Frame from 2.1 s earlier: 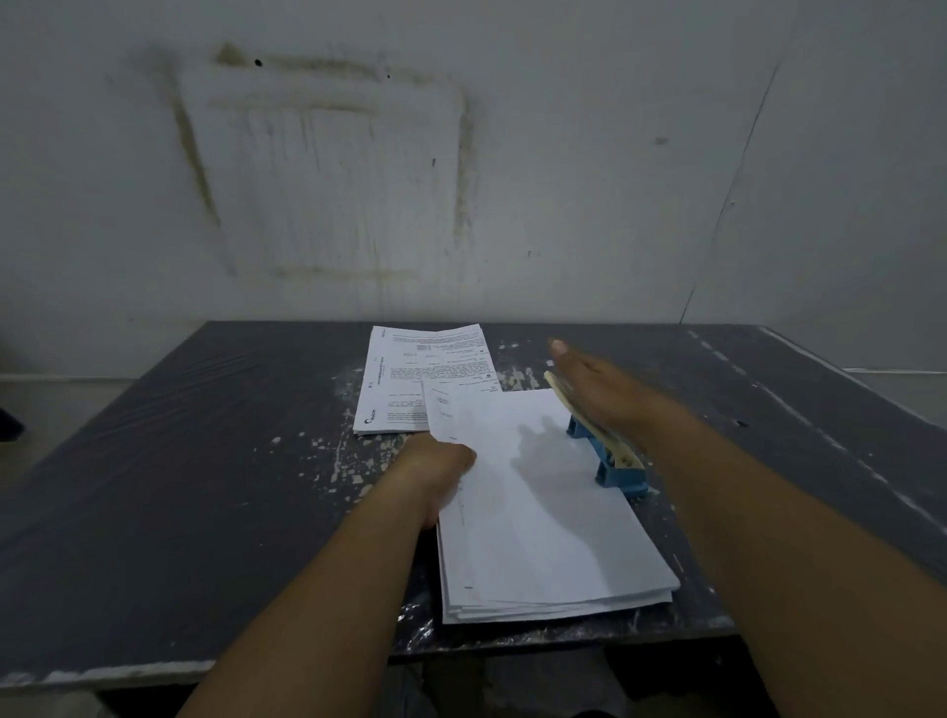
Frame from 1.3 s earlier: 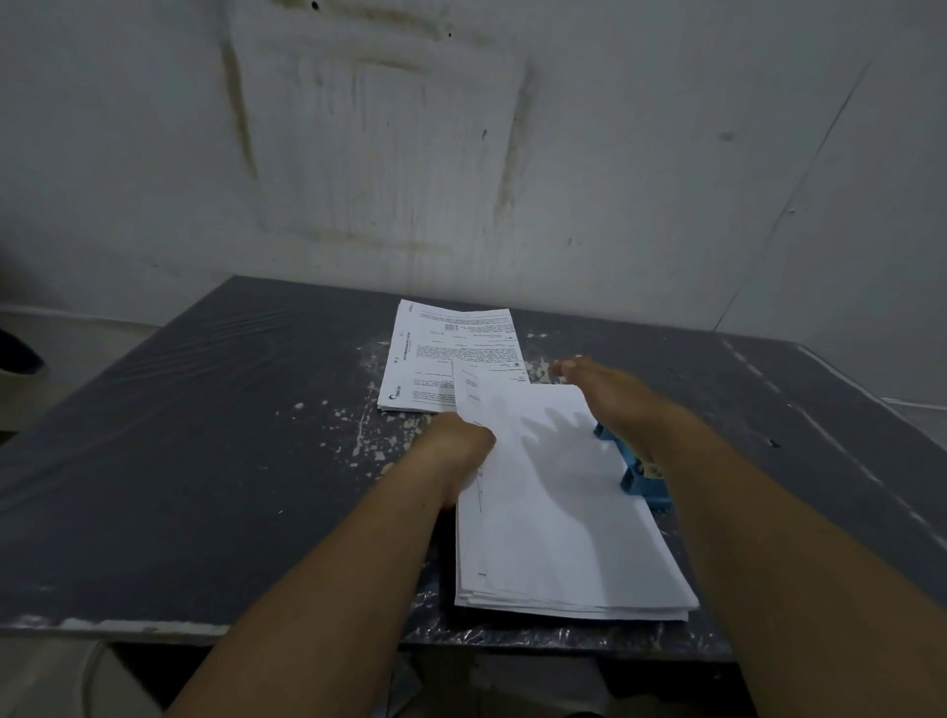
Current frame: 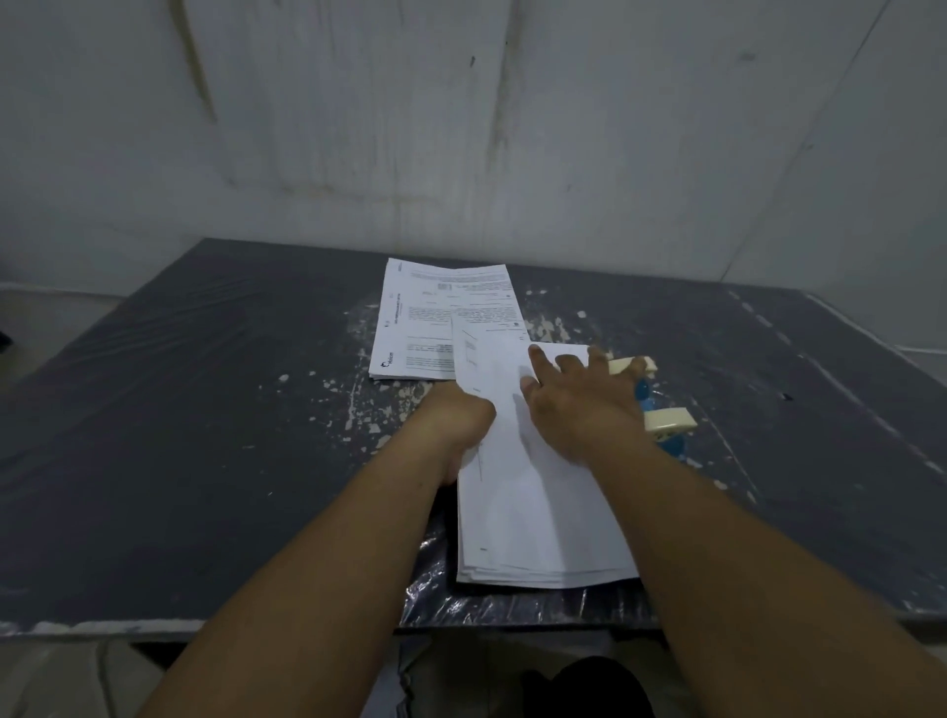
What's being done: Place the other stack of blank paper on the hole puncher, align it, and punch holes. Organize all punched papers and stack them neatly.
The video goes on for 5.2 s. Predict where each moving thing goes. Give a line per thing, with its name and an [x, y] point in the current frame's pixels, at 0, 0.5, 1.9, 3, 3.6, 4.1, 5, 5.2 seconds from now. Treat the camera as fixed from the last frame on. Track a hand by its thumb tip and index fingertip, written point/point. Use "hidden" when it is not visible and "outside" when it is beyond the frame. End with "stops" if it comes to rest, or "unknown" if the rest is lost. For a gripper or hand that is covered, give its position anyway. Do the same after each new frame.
stack of blank white paper: [533, 474] [549, 464] [435, 432] [408, 304] [377, 320] [404, 302] [457, 323] [458, 325]
blue hole puncher with cream lever: [654, 415] hidden [595, 417] stops
left hand: [484, 406]/[502, 389] [481, 418]/[495, 396] [362, 383]/[374, 357] [330, 355]/[337, 349] [222, 196]/outside [331, 308]/[317, 329] [416, 323]/[379, 305] [416, 324]/[377, 302]
right hand: [535, 383]/[539, 341] [547, 348]/[537, 318] [499, 332]/[501, 304] [476, 349]/[477, 327] [479, 300]/[464, 289] [482, 312]/[474, 307] [508, 339]/[544, 324] [505, 330]/[521, 340]

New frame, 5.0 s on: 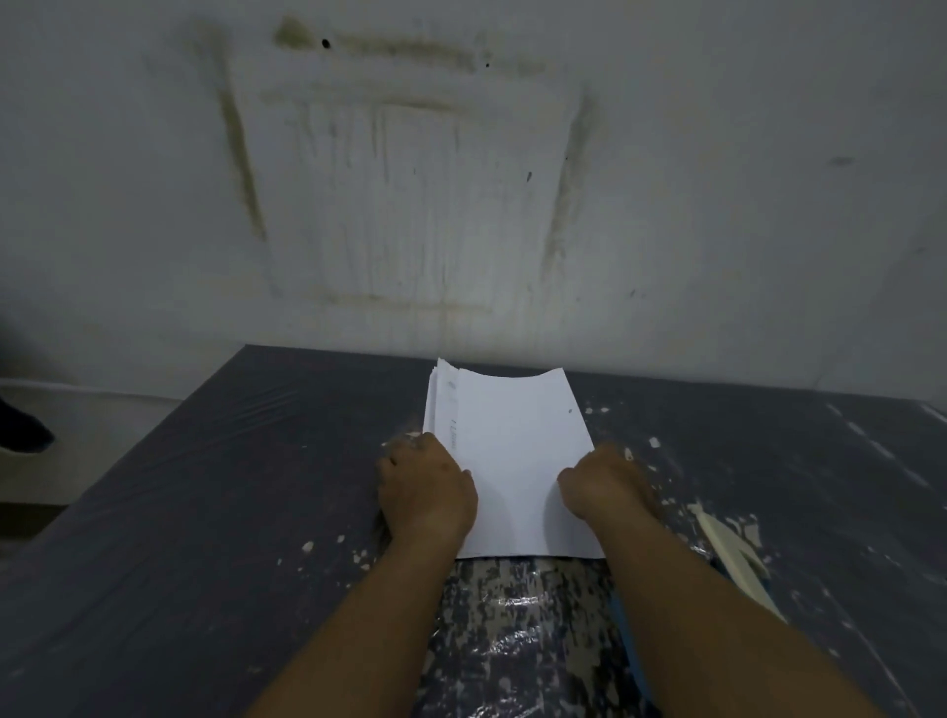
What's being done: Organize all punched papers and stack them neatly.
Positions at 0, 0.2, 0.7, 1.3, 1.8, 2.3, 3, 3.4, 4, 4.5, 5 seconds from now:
stack of blank white paper: [511, 462] [511, 463] [505, 465] [447, 447] [455, 472] [474, 543] [432, 514] [398, 700] [389, 600] [402, 614] [414, 563]
stack of printed paper: hidden hidden hidden hidden hidden hidden hidden hidden hidden [421, 462] [451, 400]
left hand: [464, 464]/[422, 439] [463, 465]/[419, 435] [457, 472]/[422, 438] [384, 441]/[393, 434] [370, 449]/[370, 414] [387, 531]/[395, 508] [316, 486]/[284, 455] [237, 519]/[251, 444] [175, 551]/[185, 503] [263, 665]/[250, 603] [199, 584]/[184, 556]
right hand: [572, 485]/[613, 460] [567, 471]/[585, 478] [555, 476]/[566, 485] [533, 475]/[517, 459] [557, 473]/[548, 441] [557, 549]/[552, 487] [564, 562]/[547, 534] [533, 610]/[537, 583] [564, 609]/[556, 528] [537, 664]/[548, 593] [537, 666]/[536, 600]

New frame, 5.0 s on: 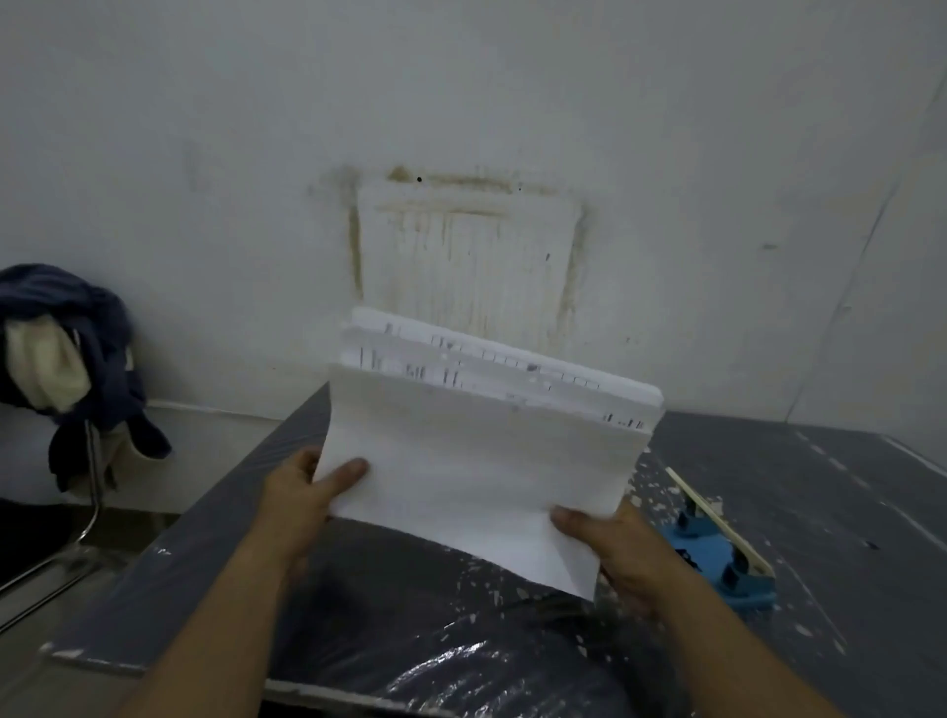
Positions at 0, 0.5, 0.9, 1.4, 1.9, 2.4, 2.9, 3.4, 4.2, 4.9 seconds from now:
stack of blank white paper: [481, 462] [469, 396] [506, 429] [493, 444] [512, 458] [507, 465] [505, 484] [514, 460] [513, 458] [430, 429]
stack of printed paper: [503, 370] [557, 333] [637, 374] [618, 393] hidden hidden hidden hidden hidden hidden
left hand: [368, 461]/[354, 453] [425, 412]/[425, 398] [449, 406]/[451, 396] [446, 443]/[442, 423] [456, 434]/[461, 422] [464, 436]/[466, 423] [464, 429]/[472, 427] [466, 433]/[472, 422] [436, 536]/[448, 519] [365, 446]/[369, 448]
right hand: [551, 517]/[551, 495] [562, 473]/[573, 455] [582, 413]/[586, 381] [563, 442]/[566, 418] [591, 407]/[613, 374] [511, 334]/[537, 276] [392, 357]/[419, 269] [563, 358]/[572, 288] [578, 527]/[565, 515] [493, 443]/[496, 434]

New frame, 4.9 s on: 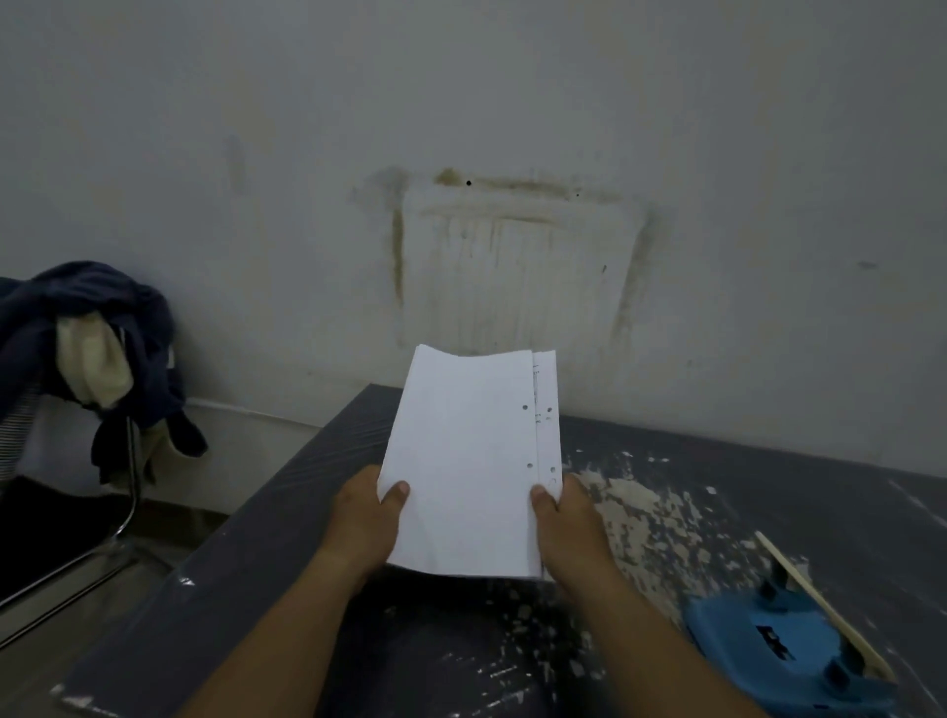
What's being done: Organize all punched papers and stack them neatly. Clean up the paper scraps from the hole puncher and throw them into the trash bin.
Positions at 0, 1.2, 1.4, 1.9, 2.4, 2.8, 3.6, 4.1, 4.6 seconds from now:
stack of blank white paper: [471, 462] [399, 434] stops
blue hole puncher with cream lever: [787, 640] [787, 640] [787, 640] [787, 640] [787, 640] [740, 627] [760, 630] [707, 534] [671, 514]
left hand: [399, 476]/[402, 478] [337, 416]/[333, 432] [339, 416]/[328, 426] [409, 408]/[404, 411] [557, 477]/[550, 488] [728, 665]/[700, 588] [760, 700]/[716, 606] [693, 572]/[675, 521] [657, 542]/[644, 505]
right hand: [540, 482]/[541, 469] [438, 434]/[451, 443] [434, 434]/[460, 425] [465, 402]/[467, 428] [584, 450]/[589, 494] [800, 594]/[799, 585] [827, 631]/[805, 592] [752, 528]/[740, 499] [703, 508]/[698, 479]

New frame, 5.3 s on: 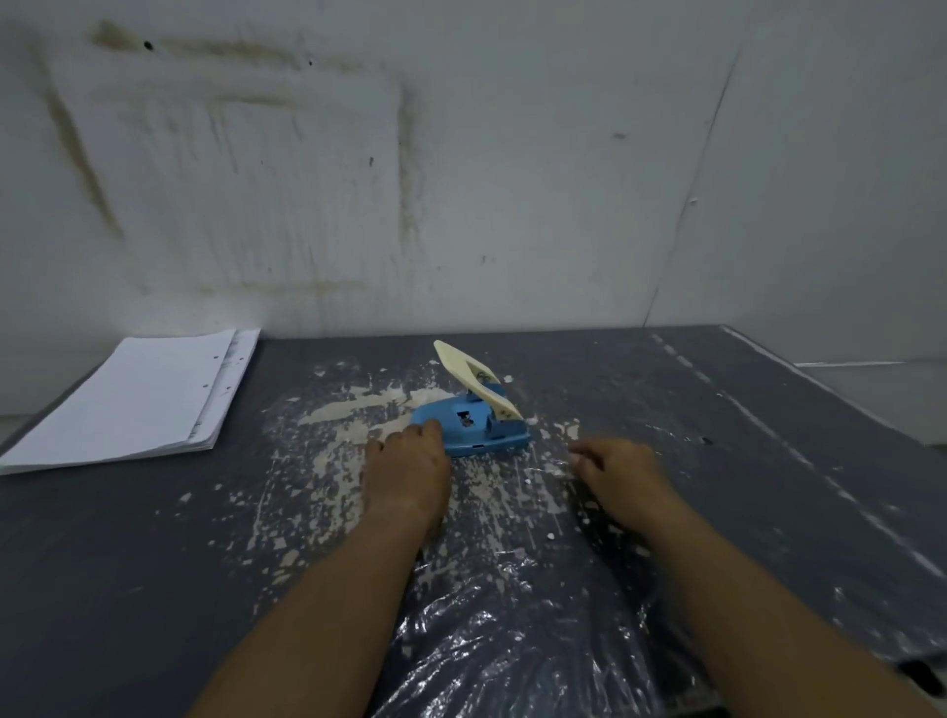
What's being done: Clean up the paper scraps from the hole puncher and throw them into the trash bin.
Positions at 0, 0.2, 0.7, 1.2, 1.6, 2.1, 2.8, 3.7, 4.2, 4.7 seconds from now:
small white paper scraps: hidden hidden [582, 522] [644, 515] [663, 519] [659, 523] [659, 528] [642, 540] [649, 537] [639, 532]
left hand: [436, 452]/[431, 426] [496, 465]/[486, 451] [514, 470]/[520, 470] [646, 508]/[662, 499] [596, 505]/[591, 498] [601, 513]/[595, 507] [574, 479]/[574, 482] [576, 508]/[568, 504] [564, 457]/[560, 461] [555, 467]/[555, 459]
right hand: [573, 453]/[568, 449] [598, 455]/[589, 455] [685, 460]/[642, 460] [677, 472]/[614, 460] [687, 474]/[639, 468] [688, 480]/[643, 473] [678, 483]/[632, 473] [658, 490]/[614, 484] [657, 489]/[616, 489] [652, 485]/[614, 480]

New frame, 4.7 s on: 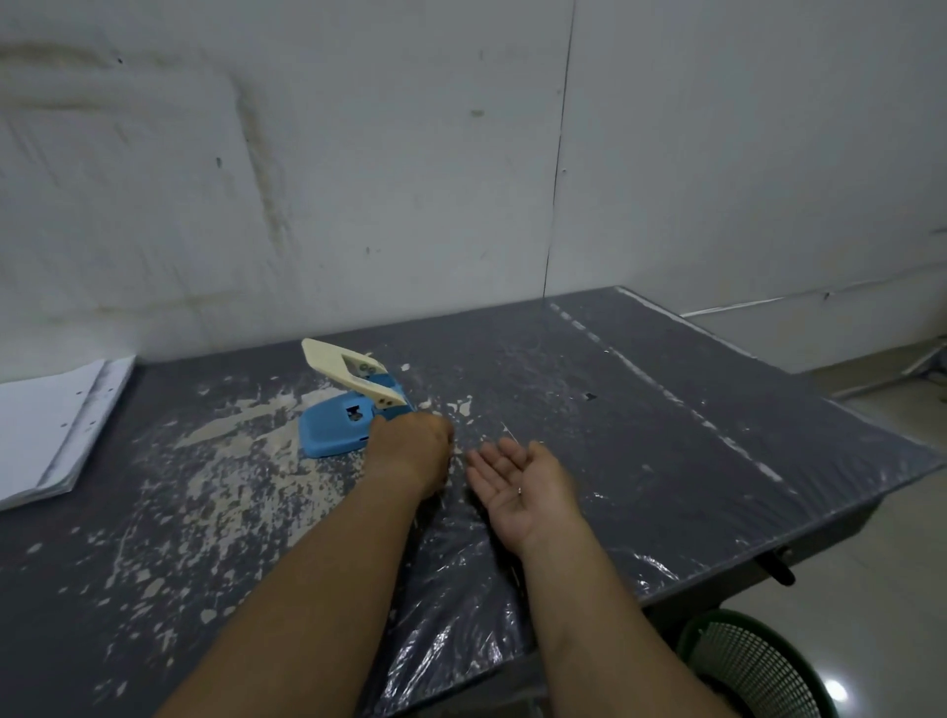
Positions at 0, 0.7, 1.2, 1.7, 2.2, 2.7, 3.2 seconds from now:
small white paper scraps: [519, 490] [539, 486] hidden hidden hidden hidden hidden
left hand: [441, 443]/[442, 436] [547, 444]/[541, 438] [629, 497]/[611, 484] [765, 552]/[727, 482] [765, 542]/[745, 473] stops
right hand: [527, 443]/[490, 446] [537, 445]/[513, 439] [720, 444]/[717, 459] [877, 594]/[844, 597] [855, 590]/[842, 613] [819, 588]/[816, 615] [794, 611]/[786, 620]

